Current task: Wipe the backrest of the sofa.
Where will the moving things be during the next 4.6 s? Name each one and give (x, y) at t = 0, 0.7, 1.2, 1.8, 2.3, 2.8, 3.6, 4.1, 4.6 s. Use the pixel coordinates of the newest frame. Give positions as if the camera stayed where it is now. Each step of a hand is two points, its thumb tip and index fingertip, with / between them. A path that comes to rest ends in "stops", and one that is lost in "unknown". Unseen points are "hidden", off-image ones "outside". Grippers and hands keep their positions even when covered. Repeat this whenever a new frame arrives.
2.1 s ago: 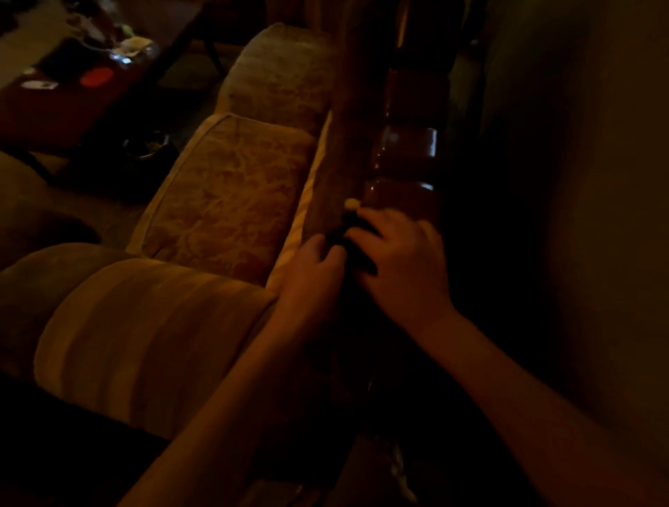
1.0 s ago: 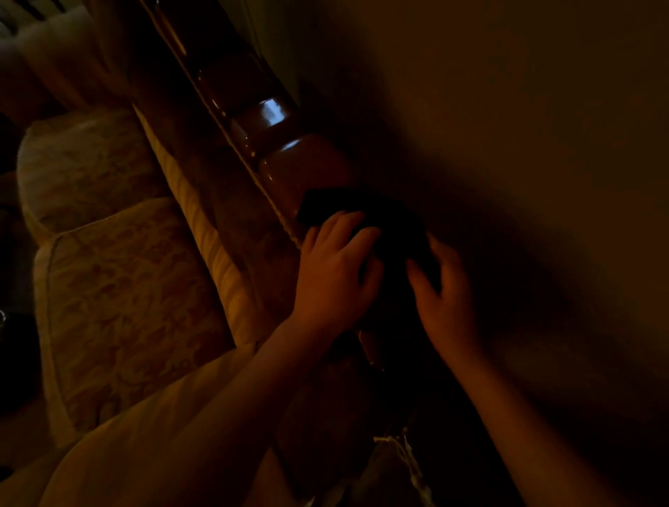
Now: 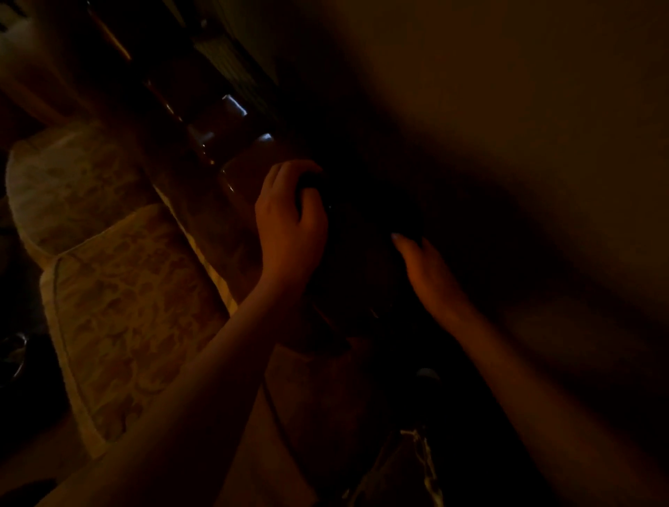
black rag: (392, 225) (281, 220) (251, 182) (218, 152) (216, 142) (383, 266) (423, 307) (416, 319) (388, 254)
left hand: (310, 185)/(322, 173) (182, 226)/(185, 212) (195, 232)/(205, 218) (168, 219)/(182, 211) (165, 188)/(175, 180) (340, 270)/(348, 236) (381, 301)/(394, 265) (380, 304)/(397, 271) (317, 288)/(338, 261)
right hand: (393, 228)/(384, 214) (278, 257)/(261, 215) (226, 206)/(219, 171) (194, 166)/(179, 132) (202, 177)/(195, 154) (361, 293)/(375, 252) (430, 329)/(422, 327) (414, 333)/(396, 335) (371, 297)/(376, 267)

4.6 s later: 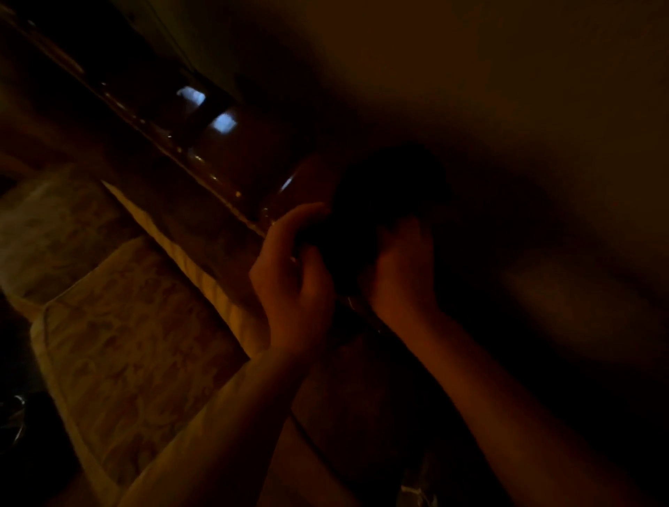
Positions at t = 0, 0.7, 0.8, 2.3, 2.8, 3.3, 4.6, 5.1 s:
black rag: (376, 204) (340, 266) (304, 215) hidden (421, 286) (418, 268) hidden hidden
left hand: (307, 237)/(323, 202) (215, 300)/(229, 282) (226, 297)/(241, 281) unknown
right hand: (367, 251)/(367, 221) (368, 335)/(330, 293) (299, 281)/(278, 232) unknown

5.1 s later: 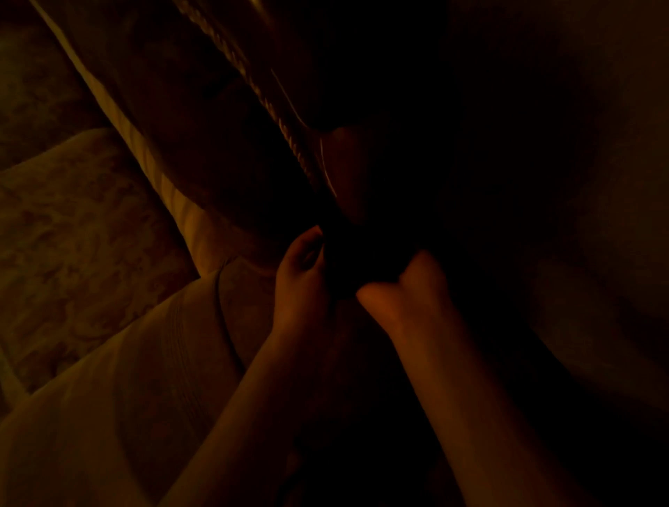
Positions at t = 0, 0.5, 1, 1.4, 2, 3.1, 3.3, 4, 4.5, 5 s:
black rag: hidden (401, 273) (350, 165) (366, 135) (377, 88) outside outside outside outside outside

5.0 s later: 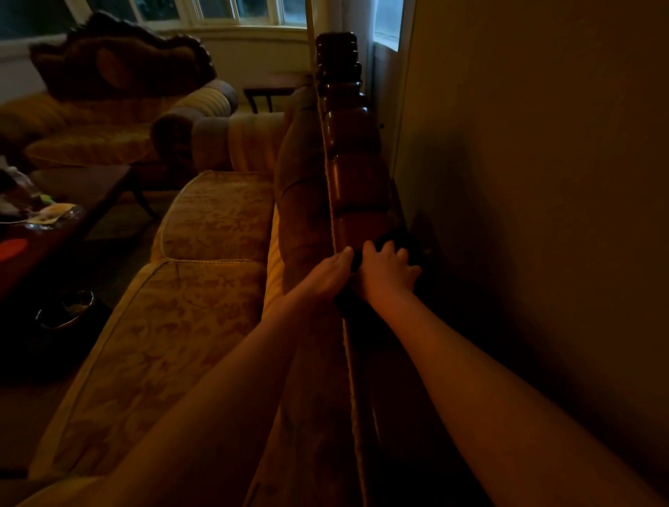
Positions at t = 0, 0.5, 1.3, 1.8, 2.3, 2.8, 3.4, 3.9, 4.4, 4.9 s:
black rag: (382, 267) (386, 319) (369, 240) (408, 379) (391, 443) outside outside outside outside outside
left hand: (352, 247)/(359, 260) (365, 298)/(372, 310) (340, 224)/(326, 224) (338, 336)/(331, 319) (336, 425)/(354, 406) outside outside outside outside outside
right hand: (359, 277)/(371, 243) (356, 335)/(394, 288) (354, 216)/(387, 206) (398, 403)/(412, 358) (378, 495)/(408, 389) outside outside outside outside outside

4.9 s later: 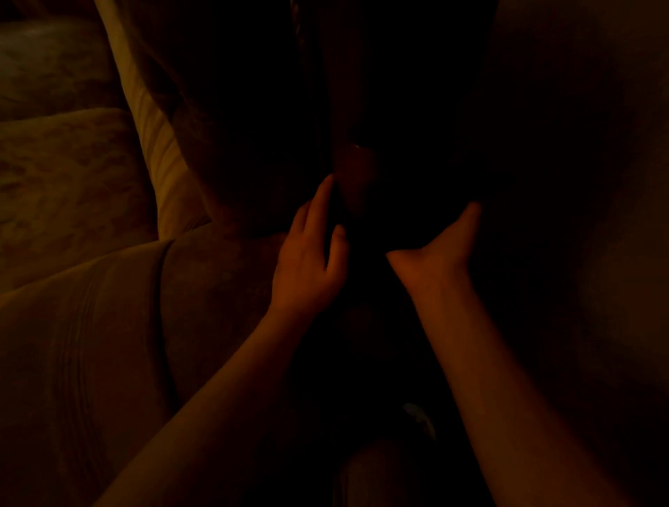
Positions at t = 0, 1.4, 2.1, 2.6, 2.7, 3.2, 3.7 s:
black rag: (423, 225) (397, 149) (406, 107) (382, 228) (388, 216) (424, 163) (414, 202)
left hand: (342, 222)/(324, 174) (312, 216)/(301, 183) (307, 218)/(298, 186) (307, 216)/(301, 192) (309, 215)/(305, 191) (312, 216)/(306, 188) (313, 219)/(305, 187)
right hand: (452, 187)/(416, 171) (342, 150)/(348, 161) (337, 123)/(329, 149) (336, 222)/(341, 228) (343, 208)/(350, 209) (364, 158)/(379, 162) (387, 182)/(391, 193)

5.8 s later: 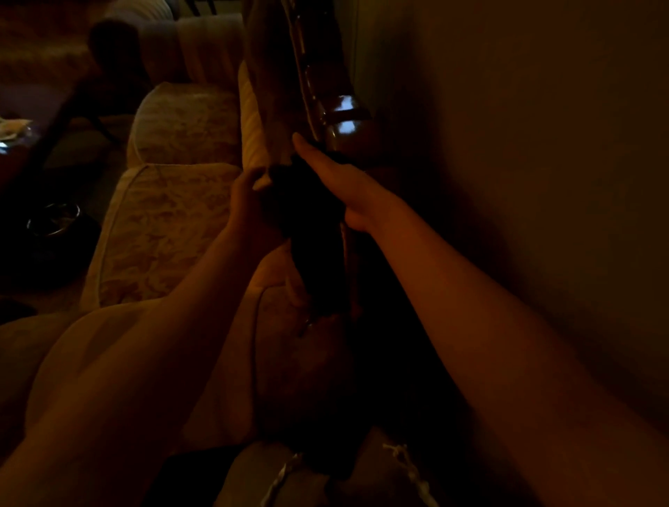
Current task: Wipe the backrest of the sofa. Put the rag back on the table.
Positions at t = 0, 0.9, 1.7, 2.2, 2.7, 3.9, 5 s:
black rag: (308, 220) (12, 279) outside outside outside outside outside
left hand: (270, 167)/(306, 179) outside outside outside outside unknown
right hand: (290, 142)/(290, 169) (11, 225)/(18, 227) outside outside outside unknown

